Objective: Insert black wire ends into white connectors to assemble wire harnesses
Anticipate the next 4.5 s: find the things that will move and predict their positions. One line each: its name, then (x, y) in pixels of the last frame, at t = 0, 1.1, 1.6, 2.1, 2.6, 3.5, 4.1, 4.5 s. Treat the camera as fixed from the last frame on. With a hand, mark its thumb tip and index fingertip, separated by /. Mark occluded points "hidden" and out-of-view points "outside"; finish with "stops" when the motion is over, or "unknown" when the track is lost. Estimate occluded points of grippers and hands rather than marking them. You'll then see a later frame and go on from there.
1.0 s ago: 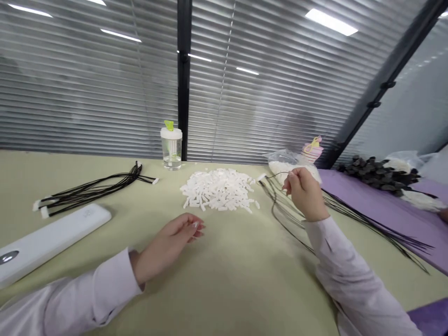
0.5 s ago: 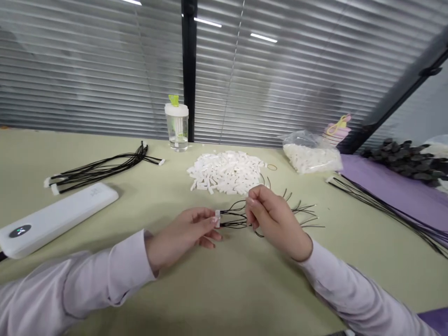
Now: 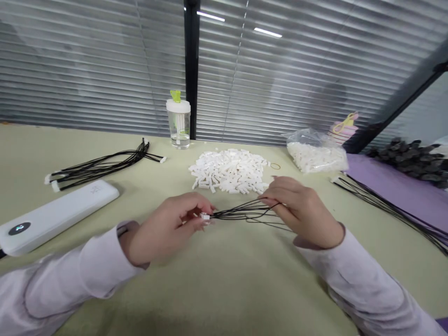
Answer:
black wire bundle with white plug: (245, 211) (226, 223) (240, 225) (235, 236) (218, 233) (211, 239) (225, 256) (225, 259)
small white connector housing: hidden hidden hidden (207, 240) (207, 240) (219, 233) (190, 231) (192, 232)
left hand: (208, 218)/(209, 217) (195, 218)/(193, 221) (212, 215)/(204, 227) (204, 218)/(202, 223) (201, 212)/(199, 222) (193, 203)/(195, 209) (193, 210)/(197, 228) (195, 215)/(197, 232)
right hand: (266, 201)/(258, 204) (242, 233)/(248, 238) (237, 194)/(238, 193) (224, 207)/(227, 206) (227, 258)/(232, 255) (219, 239)/(212, 232) (191, 225)/(196, 222) (194, 223)/(196, 225)

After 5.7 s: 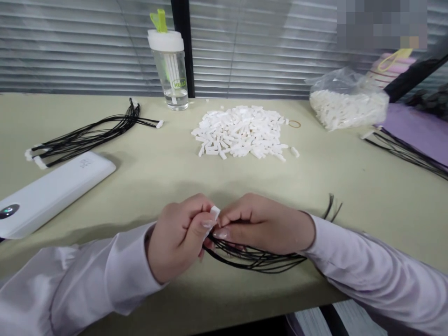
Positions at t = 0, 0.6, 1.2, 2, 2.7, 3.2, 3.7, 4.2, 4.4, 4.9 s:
black wire bundle with white plug: (253, 259) (254, 261) (253, 260) (252, 261) (265, 246) (252, 242) (250, 242) (249, 235) (241, 236) (238, 239)
small white connector housing: (214, 214) (217, 219) (216, 214) (216, 215) (213, 202) (210, 200) (213, 202) (209, 199) (212, 197) (214, 203)
left hand: (215, 209)/(211, 229) (218, 212)/(214, 236) (217, 209)/(214, 229) (218, 210)/(215, 229) (211, 189)/(212, 213) (212, 182)/(212, 211) (216, 188)/(213, 214) (212, 184)/(212, 209) (211, 182)/(212, 208) (215, 186)/(215, 212)
right hand: (216, 238)/(235, 251) (220, 240)/(233, 255) (219, 235)/(225, 249) (220, 237)/(225, 249) (359, 102)/(375, 77) (242, 197)/(240, 202) (240, 200)/(235, 205) (252, 196)/(252, 194) (246, 217)/(256, 227) (235, 224)/(250, 237)

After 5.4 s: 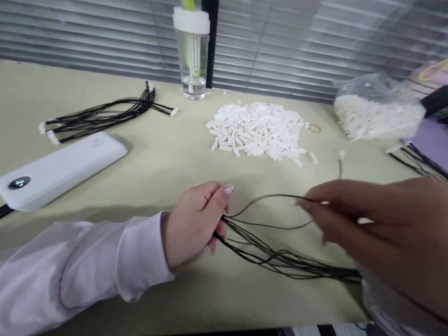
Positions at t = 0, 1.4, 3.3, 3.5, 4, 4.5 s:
black wire bundle with white plug: (273, 252) (281, 249) (276, 243) (270, 241) (262, 243) (261, 243)
small white connector housing: (341, 156) (311, 158) (224, 192) (226, 193) (228, 196) (228, 199)
right hand: (305, 211)/(311, 219) (309, 168)/(319, 180) (307, 215)/(301, 223) (269, 198)/(268, 209) (258, 198)/(264, 210) (259, 199)/(265, 214)

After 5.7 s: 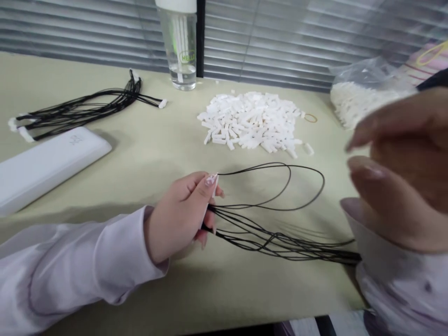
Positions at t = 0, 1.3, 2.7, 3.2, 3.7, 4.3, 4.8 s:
black wire bundle with white plug: (270, 238) (251, 241) (249, 239) (267, 239) (272, 240) (260, 237) (257, 236)
left hand: (215, 174)/(217, 197) (223, 184)/(222, 203) (217, 177)/(219, 200) (215, 170)/(217, 194) (215, 172)/(216, 196) stops
right hand: (338, 154)/(341, 130) (243, 226)/(237, 234) (243, 217)/(249, 223) (325, 158)/(321, 160) unknown

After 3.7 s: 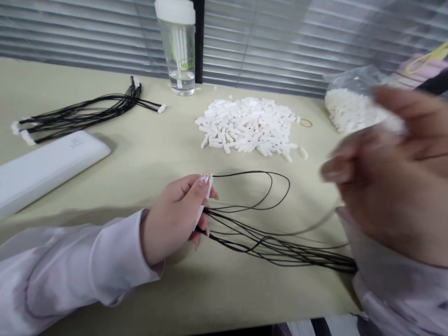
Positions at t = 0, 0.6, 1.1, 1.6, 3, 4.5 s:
black wire bundle with white plug: (265, 241) (253, 238) (250, 237) (248, 240) (260, 230) (254, 234)
small white connector housing: (209, 186) (210, 186) (210, 187) (217, 191) (216, 192) (214, 193)
left hand: (211, 175)/(212, 197) (208, 175)/(211, 199) (209, 176)/(212, 199) (222, 187)/(219, 208) (216, 182)/(216, 205) (218, 183)/(217, 206)

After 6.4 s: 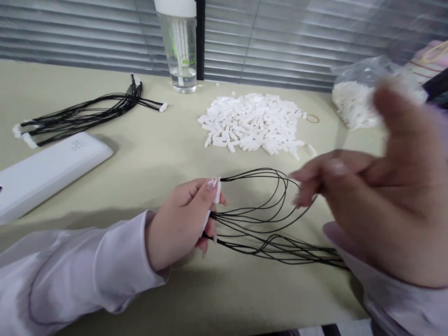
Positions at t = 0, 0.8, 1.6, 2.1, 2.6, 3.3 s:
black wire bundle with white plug: (265, 235) (258, 235) (260, 229) (260, 230) (255, 243) (247, 223)
small white connector housing: (218, 191) (223, 198) (215, 189) (216, 190) (230, 212) (216, 191)
left hand: (218, 179)/(220, 203) (225, 185)/(223, 212) (215, 176)/(215, 202) (218, 180)/(216, 206) (233, 203)/(226, 229) (217, 179)/(218, 202)

